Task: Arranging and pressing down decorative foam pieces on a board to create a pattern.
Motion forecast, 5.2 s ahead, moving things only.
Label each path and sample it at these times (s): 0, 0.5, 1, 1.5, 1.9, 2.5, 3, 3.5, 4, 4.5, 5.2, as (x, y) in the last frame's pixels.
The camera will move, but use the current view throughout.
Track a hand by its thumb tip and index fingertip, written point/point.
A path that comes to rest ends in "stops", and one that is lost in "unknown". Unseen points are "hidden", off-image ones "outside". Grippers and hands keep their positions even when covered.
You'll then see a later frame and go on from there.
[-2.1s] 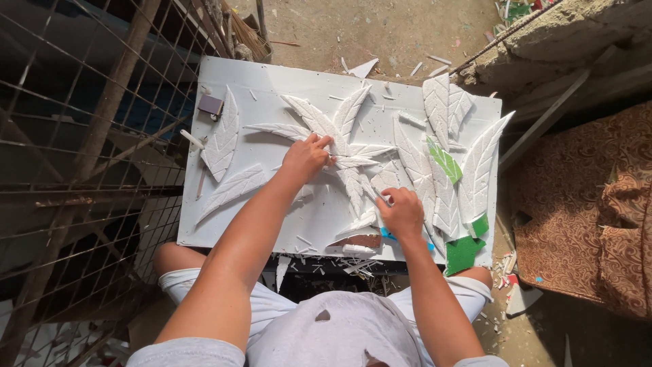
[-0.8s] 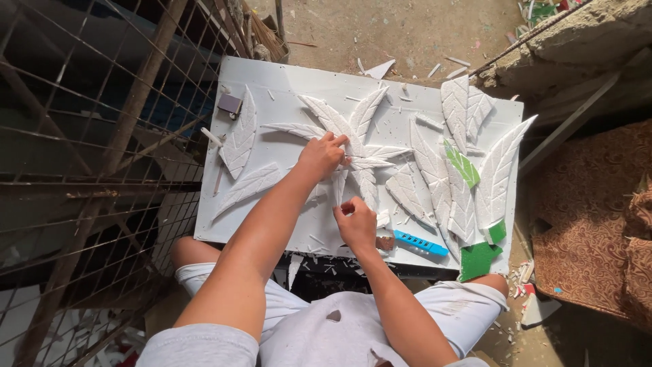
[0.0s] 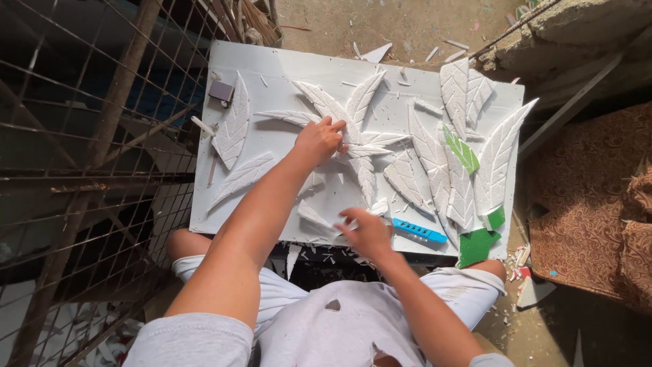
small white foam leaf: (378, 208) (371, 214) (377, 219) (349, 176) (344, 166) (358, 165) (358, 159) (355, 158) (353, 154) (354, 153) (349, 152)
left hand: (334, 146)/(337, 151) (341, 147)/(336, 149) (344, 147)/(337, 149) (341, 149)/(338, 152) (338, 149)/(338, 151) (334, 148)/(338, 152) (327, 149)/(349, 152) (331, 157)/(347, 165) (324, 157)/(348, 163) (325, 157)/(349, 164) (324, 153)/(343, 142)
right hand: (338, 226)/(340, 216) (387, 219)/(381, 209) (399, 219)/(389, 211) (346, 183)/(341, 170) (345, 174)/(341, 164) (348, 171)/(345, 165) (348, 171)/(346, 165) (350, 175)/(353, 166) (360, 164)/(362, 157) (365, 159)/(362, 137) (364, 157)/(355, 138)

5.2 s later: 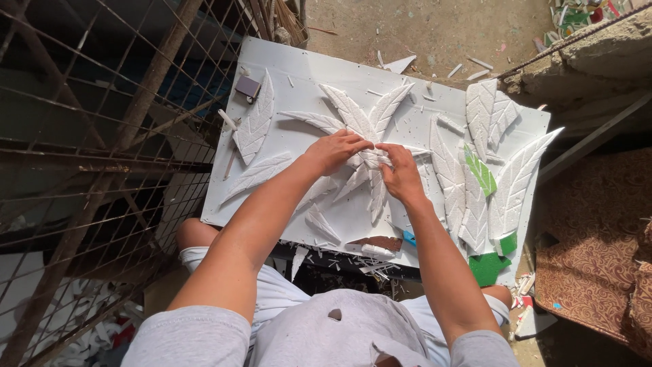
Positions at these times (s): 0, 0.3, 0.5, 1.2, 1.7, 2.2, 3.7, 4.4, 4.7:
small white foam leaf: (369, 159) (370, 158) (358, 157) (355, 157) (354, 158) (353, 160) (345, 156) (349, 158) (321, 154)
left hand: (341, 158)/(361, 149) (342, 162)/(363, 148) (341, 162)/(363, 147) (342, 163)/(364, 146) (340, 164)/(365, 141) (343, 162)/(344, 160) (345, 172)/(356, 163) (346, 164)/(352, 166) (354, 164)/(358, 164)

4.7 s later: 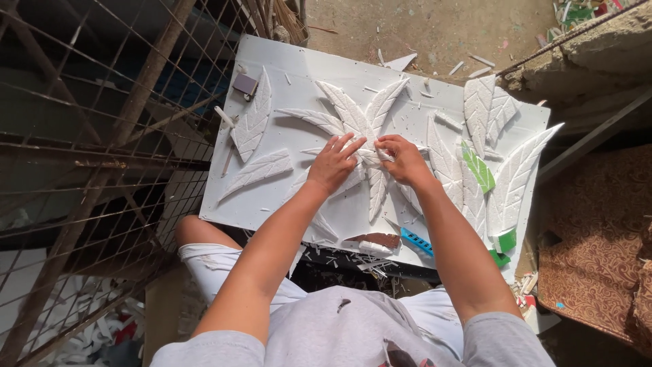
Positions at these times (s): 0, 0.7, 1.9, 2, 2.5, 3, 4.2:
small white foam leaf: (318, 152) (304, 156) (302, 164) stops
left hand: (350, 162)/(354, 162) (355, 157)/(360, 163) (357, 158)/(361, 162) (358, 158)/(360, 162) (360, 158)/(357, 162) (355, 160)/(359, 166) (352, 191)/(352, 179)
right hand: (382, 164)/(375, 145) (390, 170)/(392, 154) (372, 190)/(381, 177) (372, 186)/(381, 176) (369, 175)/(377, 166) (369, 168)/(367, 155) (368, 168)/(355, 158)

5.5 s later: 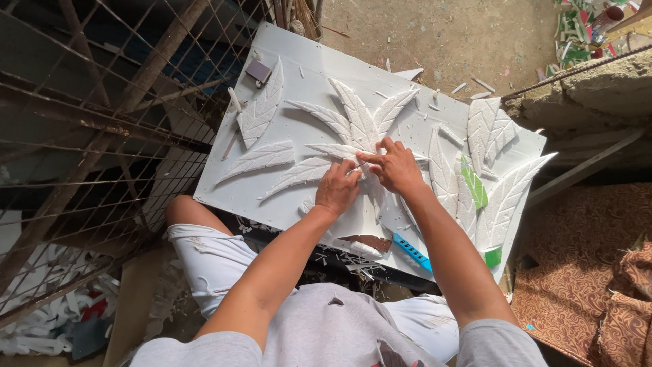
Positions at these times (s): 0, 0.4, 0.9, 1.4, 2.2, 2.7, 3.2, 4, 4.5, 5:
small white foam leaf: (334, 150) (334, 150) (334, 150) (330, 149) (341, 152) (341, 152) (341, 152) (328, 149) (314, 146) (312, 147)
small white foam leaf: hidden hidden (369, 154) (379, 158) stops
small white foam leaf: (356, 174) (357, 174) (359, 173) (362, 172) (353, 178) (353, 178) (365, 174) (382, 174) (388, 171) (388, 171)
long curved white foam leaf: (297, 175) (297, 175) (297, 175) (297, 175) (317, 169) (301, 187) (286, 187) stops
left hand: (354, 183)/(356, 179) (355, 182)/(355, 178) (356, 182)/(355, 179) (358, 179)/(354, 177) (306, 183)/(310, 173) (281, 196)/(282, 185) (354, 185)/(362, 178) (348, 173)/(356, 164) (348, 162)/(352, 154) (348, 161)/(351, 155)
right hand: (372, 168)/(360, 157) (371, 169)/(360, 156) (371, 169)/(364, 139) (372, 169)/(373, 151) stops

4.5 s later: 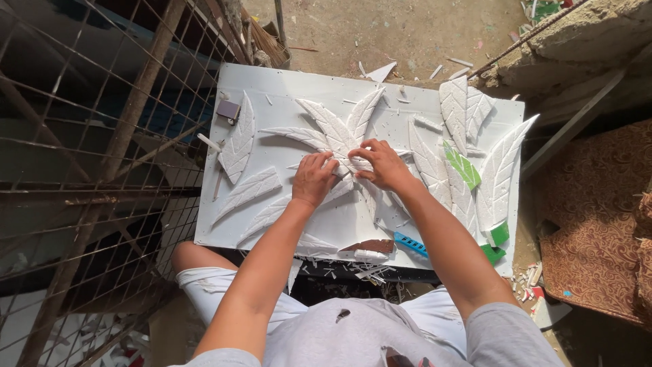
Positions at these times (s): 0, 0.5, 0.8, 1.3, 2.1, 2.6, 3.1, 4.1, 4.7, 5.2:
medium white carved foam leaf: (369, 197) (369, 197) (369, 197) (369, 197) (369, 197) (367, 189) (358, 191) (353, 192) stops
left hand: (332, 174)/(334, 166) (332, 173)/(333, 167) (333, 173)/(332, 169) (335, 172)/(335, 170) (336, 171)/(348, 168) stops
right hand: (356, 176)/(349, 156) (356, 176)/(349, 158) (355, 177)/(350, 159) (355, 175)/(350, 159) (354, 176)/(356, 156) (363, 197)/(369, 183) (351, 200)/(360, 188) (342, 195)/(357, 187) (343, 198)/(357, 187) (346, 200)/(349, 187)

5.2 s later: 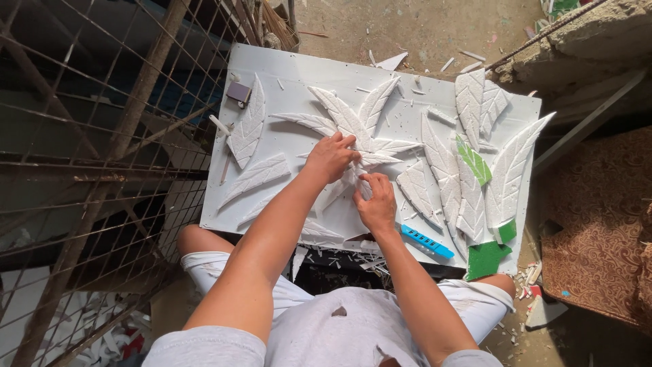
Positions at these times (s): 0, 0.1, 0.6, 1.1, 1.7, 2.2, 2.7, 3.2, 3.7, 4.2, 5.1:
small white foam leaf: (337, 190) (337, 190) (337, 190) (350, 188) (362, 174) (358, 172) (364, 174) (364, 178) (363, 180) (362, 184) (355, 199)
medium white carved foam leaf: (364, 187) (364, 186) (377, 187) (393, 188) stops
right hand: (356, 192)/(360, 178) (356, 191)/(359, 178) (371, 196)/(379, 184) (348, 198)/(349, 187) (359, 190)/(356, 181) (369, 184)/(365, 184) (369, 184)/(370, 176) (354, 190)/(363, 179) (353, 189)/(361, 178) (354, 193)/(362, 180) (314, 232)/(317, 222)

